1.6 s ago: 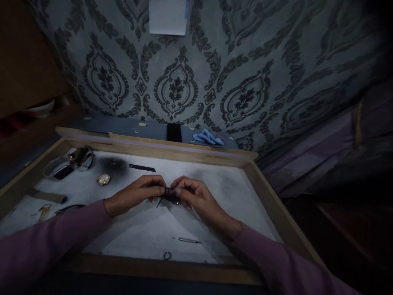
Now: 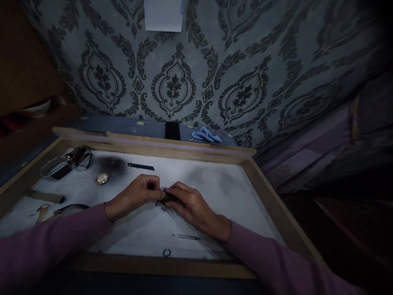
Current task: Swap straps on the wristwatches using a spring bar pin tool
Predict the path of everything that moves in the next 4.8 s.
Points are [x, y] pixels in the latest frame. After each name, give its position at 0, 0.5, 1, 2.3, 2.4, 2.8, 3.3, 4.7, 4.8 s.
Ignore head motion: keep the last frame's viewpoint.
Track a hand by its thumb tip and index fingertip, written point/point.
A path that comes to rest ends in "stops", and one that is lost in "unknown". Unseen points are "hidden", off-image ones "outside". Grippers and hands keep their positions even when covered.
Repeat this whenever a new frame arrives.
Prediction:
wristwatch with dark brown strap: [168, 197] [166, 200] [165, 202] [204, 180] [214, 179] [235, 180] [236, 176] [240, 181] [240, 181]
white-dial wristwatch with thin black strap: [84, 158] [84, 158] [84, 158] [84, 158] [84, 158] [84, 158] [84, 158] [141, 182] [159, 187]
left hand: [166, 195]/[154, 194] [165, 198]/[156, 196] [163, 200]/[156, 199] [159, 169]/[157, 175] [161, 173]/[157, 178] [165, 188]/[158, 191] [121, 186]/[124, 191] [133, 197]/[135, 202] [155, 204]/[157, 211]
right hand: [165, 202]/[160, 194] [163, 205]/[159, 202] [163, 205]/[157, 201] [208, 175]/[204, 183] [217, 175]/[214, 184] [242, 177]/[241, 180] [231, 179]/[228, 173] [158, 192]/[155, 198] [163, 188]/[160, 196]

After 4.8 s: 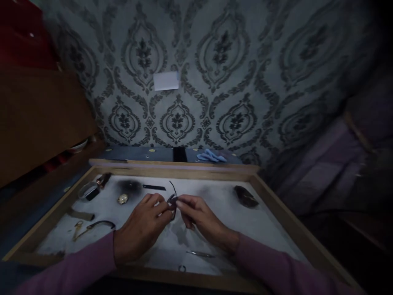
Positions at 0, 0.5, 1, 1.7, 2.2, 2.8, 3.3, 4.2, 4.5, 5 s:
white-dial wristwatch with thin black strap: [172, 202] [179, 214] [176, 215] [173, 226] [172, 231] [173, 233] [168, 226] [181, 209] [180, 201] [182, 202]
left hand: [170, 215]/[172, 223] [180, 201]/[178, 204] [180, 208]/[178, 211] [181, 215]/[181, 214] [183, 214]/[180, 214] [183, 216]/[179, 213] [176, 197]/[169, 198] [179, 211]/[179, 215] [176, 207]/[178, 212] [177, 204]/[177, 209]
right hand: [175, 201]/[173, 210] [180, 205]/[182, 209] [181, 202]/[182, 205] [180, 200]/[182, 206] [179, 201]/[182, 207] [178, 202]/[181, 209] [175, 216]/[176, 215] [189, 190]/[195, 192] [191, 190]/[194, 192] [186, 197]/[185, 196]

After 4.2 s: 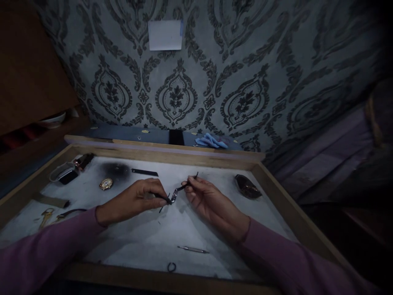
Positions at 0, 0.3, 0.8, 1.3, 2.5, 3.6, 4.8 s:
white-dial wristwatch with thin black strap: [173, 197] [172, 190] [175, 190] [170, 192] [170, 201] [170, 199] [174, 199]
left hand: [170, 202]/[169, 206] [166, 197]/[168, 202] [167, 193]/[168, 199] [167, 197]/[164, 205] [161, 205]/[160, 208] [166, 198]/[161, 202] [165, 202]/[165, 208]
right hand: [184, 176]/[191, 179] [186, 177]/[191, 179] [180, 185]/[178, 184] [179, 181]/[176, 193] [173, 208]/[171, 203] [168, 203]/[162, 194] [175, 201]/[169, 204]

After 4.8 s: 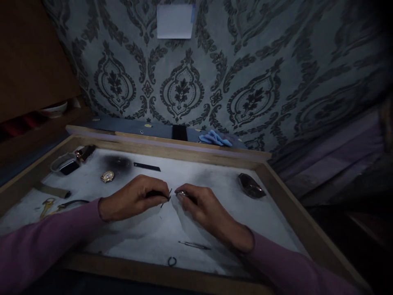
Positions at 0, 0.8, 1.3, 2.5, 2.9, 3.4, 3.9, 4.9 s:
white-dial wristwatch with thin black strap: [177, 194] [172, 197] [167, 197] [165, 198] [158, 196] [155, 202] [156, 197] [150, 200]
metal spring bar tool: [195, 245] [195, 245] [195, 245] [188, 214] [181, 210] [181, 219] [175, 222] [173, 223]
left hand: [168, 197]/[168, 203] [175, 196]/[171, 195] [173, 201]/[170, 193] [169, 203]/[167, 200] [158, 199]/[164, 205] [154, 208]/[155, 214] [153, 207]/[153, 211] [154, 215]/[167, 220]
right hand: [178, 197]/[171, 199] [176, 200]/[161, 180] [177, 209]/[164, 181] [184, 215]/[183, 208] [177, 210]/[183, 209] [182, 219]/[180, 222] [179, 221]/[179, 227] [178, 221]/[178, 227]

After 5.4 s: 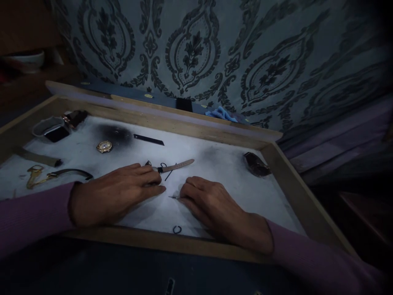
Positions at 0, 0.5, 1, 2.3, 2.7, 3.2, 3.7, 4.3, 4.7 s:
left hand: [148, 192]/[167, 194] [153, 197]/[162, 198] [151, 200]/[166, 199] stops

